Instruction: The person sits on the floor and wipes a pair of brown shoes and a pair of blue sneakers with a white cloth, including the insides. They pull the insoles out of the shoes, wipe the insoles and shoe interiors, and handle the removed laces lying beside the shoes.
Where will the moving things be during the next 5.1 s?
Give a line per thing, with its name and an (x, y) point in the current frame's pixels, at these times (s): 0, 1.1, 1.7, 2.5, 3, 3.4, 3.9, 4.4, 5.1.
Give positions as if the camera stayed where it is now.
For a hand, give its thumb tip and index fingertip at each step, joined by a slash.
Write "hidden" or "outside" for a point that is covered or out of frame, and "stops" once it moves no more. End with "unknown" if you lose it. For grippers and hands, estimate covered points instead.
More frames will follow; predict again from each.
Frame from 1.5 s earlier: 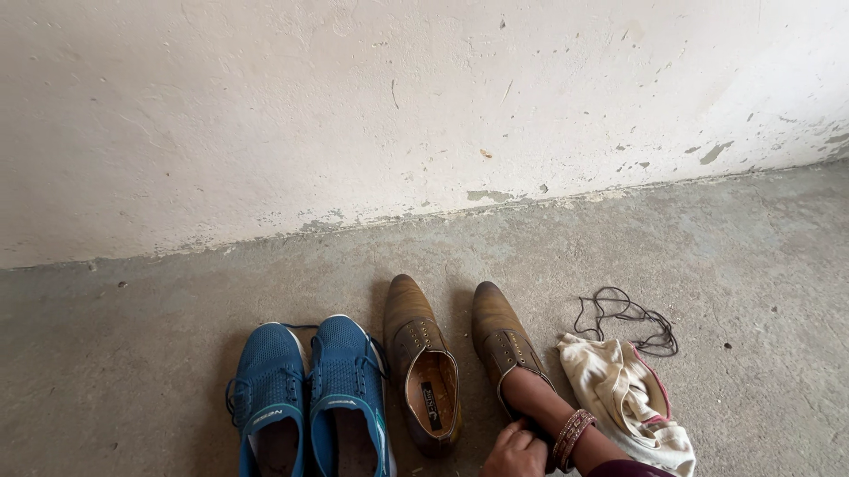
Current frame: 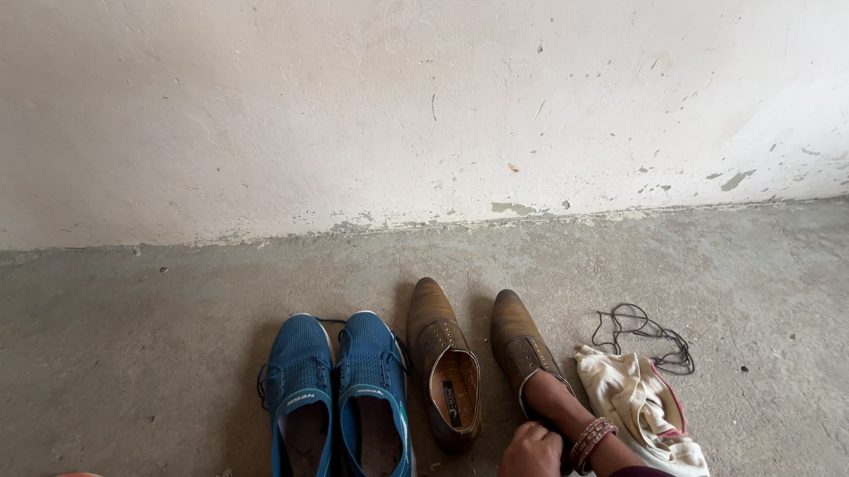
brown leather shoe: (529, 363) (528, 364) (521, 363) (521, 371) (522, 364) (514, 362) (516, 361) (512, 357) (508, 360)
left hand: (550, 445)/(553, 450) (559, 450)/(554, 447) (560, 455)/(553, 449) (561, 450)/(558, 445) (570, 461)/(558, 447) (573, 469)/(564, 422) (568, 470)/(564, 431) (558, 466)/(555, 441) (561, 461)/(553, 423)
right hand: (507, 386)/(511, 390) (504, 388)/(507, 387) (518, 397)/(520, 395) (527, 400)/(529, 397) (527, 372)/(524, 370) (544, 329)/(510, 331) (550, 326)/(514, 329) (552, 319)/(507, 326) (551, 319)/(498, 332)

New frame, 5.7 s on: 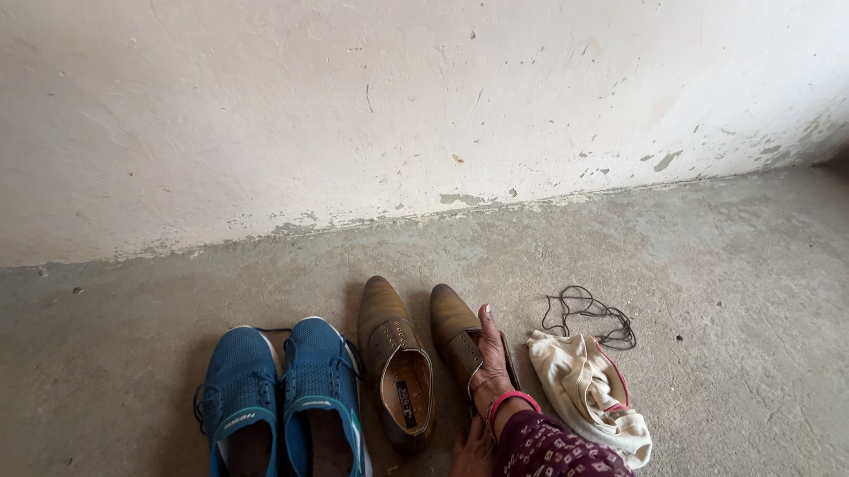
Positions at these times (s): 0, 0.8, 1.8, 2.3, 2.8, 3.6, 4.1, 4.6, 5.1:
brown leather shoe: (464, 354) (466, 355) (462, 354) (485, 382) (484, 368) (482, 362) (483, 365) (486, 370) (489, 374)
left hand: (505, 447)/(504, 421) (523, 447)/(518, 418) (516, 444)/(513, 421) (477, 437)/(495, 399) (499, 423)/(493, 411) (512, 394)/(514, 398) (494, 390)/(496, 392) (523, 429)/(522, 431) (475, 415)/(470, 386)
right hand: (489, 306)/(454, 310) (482, 305)/(450, 317) (469, 311)/(452, 322) (541, 387)/(532, 367) (518, 357)/(508, 349) (522, 371)/(517, 372) (523, 369)/(513, 360) (523, 379)/(510, 365) (486, 412)/(476, 393)

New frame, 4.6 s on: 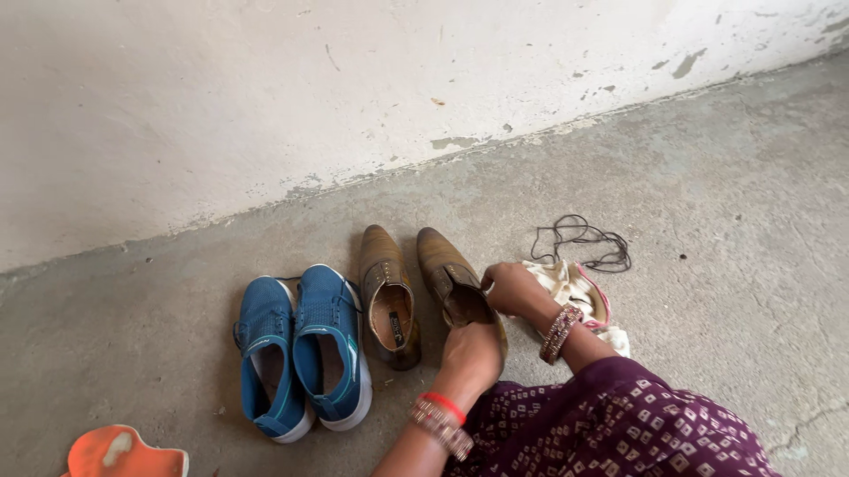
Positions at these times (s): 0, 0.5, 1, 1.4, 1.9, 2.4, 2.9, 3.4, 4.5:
left hand: (489, 340)/(492, 342) (442, 329)/(440, 306) (452, 331)/(440, 299) (454, 331)/(435, 304) (444, 320)/(446, 310) (480, 312)/(480, 316) (479, 323)/(488, 309) (481, 314)/(489, 314) (501, 339)/(493, 342)
right hand: (492, 298)/(484, 287) (458, 328)/(453, 313) (482, 353)/(481, 347) (491, 353)/(479, 346) (480, 295)/(470, 296) (494, 296)/(495, 299) (500, 298)/(494, 294) stops

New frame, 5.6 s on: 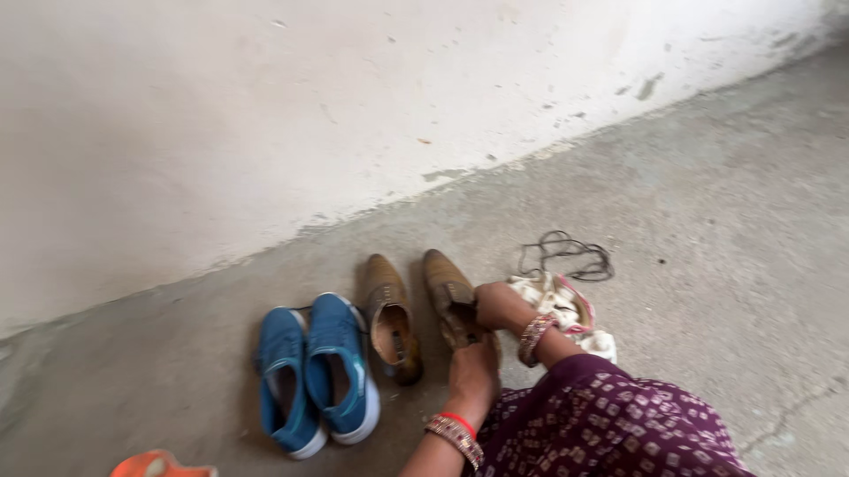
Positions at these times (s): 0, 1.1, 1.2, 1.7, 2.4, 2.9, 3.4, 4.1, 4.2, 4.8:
white cloth with pink trim: (562, 313) (562, 313) (562, 313) (562, 313) (562, 313) (562, 313) (562, 313) (536, 300) (533, 290) (535, 243)
left hand: (485, 358)/(487, 347) (479, 351)/(474, 343) (485, 356)/(483, 344) (493, 363)/(494, 361) (492, 355)/(493, 348) (397, 357)/(407, 332) (395, 348)/(370, 308) (457, 356)/(450, 349) (465, 338)/(454, 325) (552, 231)/(530, 216)
right hand: (485, 314)/(482, 307) (467, 324)/(464, 324) (460, 329)/(459, 327) (451, 340)/(461, 323) (442, 340)/(467, 331) (510, 265)/(522, 271) (542, 291)/(540, 274) (540, 271)/(544, 272) (543, 261)/(542, 260) (552, 209)/(549, 203)

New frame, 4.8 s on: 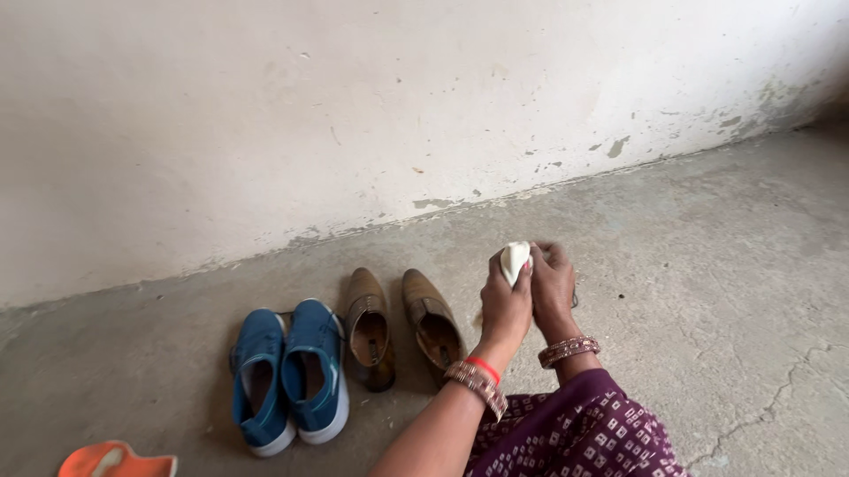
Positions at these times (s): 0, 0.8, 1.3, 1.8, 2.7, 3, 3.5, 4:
white cloth with pink trim: (517, 272) (535, 260) (430, 307) (425, 292) (415, 292) (425, 304) (493, 320) (488, 369)
left hand: (530, 256)/(513, 244) (463, 318)/(456, 330) (474, 347)/(470, 351) (478, 356)/(473, 358) (484, 360)/(477, 361) (484, 355)/(480, 355) (462, 335)/(459, 328) (432, 355)/(439, 358)
right hand: (532, 240)/(531, 236) (532, 259)/(555, 236) (442, 317)/(438, 297) (436, 302)/(421, 281) (416, 300)/(401, 287) (434, 315)/(425, 297) (493, 307)/(495, 291) (491, 367)/(494, 369)

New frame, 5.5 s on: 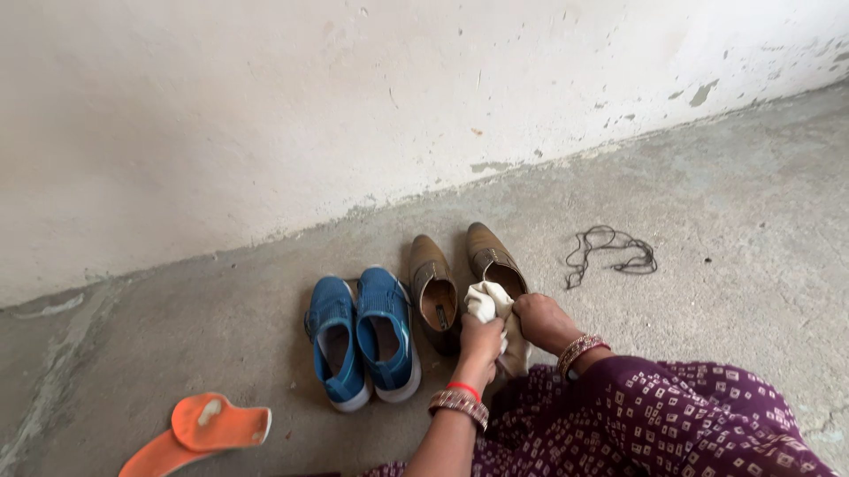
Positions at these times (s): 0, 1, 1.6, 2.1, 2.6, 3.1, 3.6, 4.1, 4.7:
brown leather shoe: (496, 273) (520, 248) stops
brown leather shoe: (434, 293) (434, 293) (440, 293) (437, 296) (436, 302) (439, 295) (449, 290) (475, 265) (478, 258)
white cloth with pink trim: (494, 318) (509, 262) (485, 244) (421, 282) (439, 256) (485, 315) (486, 346) (510, 305) (510, 293)
left hand: (502, 319)/(495, 313) (452, 299)/(441, 291) (462, 348)/(447, 332) (448, 350)/(445, 341) (457, 358)/(433, 327) (452, 356)/(437, 321) (447, 341)/(453, 324) (479, 293)/(458, 288) (488, 301)/(488, 293)
right hand: (521, 315)/(522, 318) (514, 259)/(521, 241) (486, 252)/(488, 221) (433, 301)/(408, 300) (446, 257)/(433, 245) (490, 310)/(477, 304) (487, 343)/(470, 334) (514, 311)/(513, 266) (517, 319)/(512, 274)

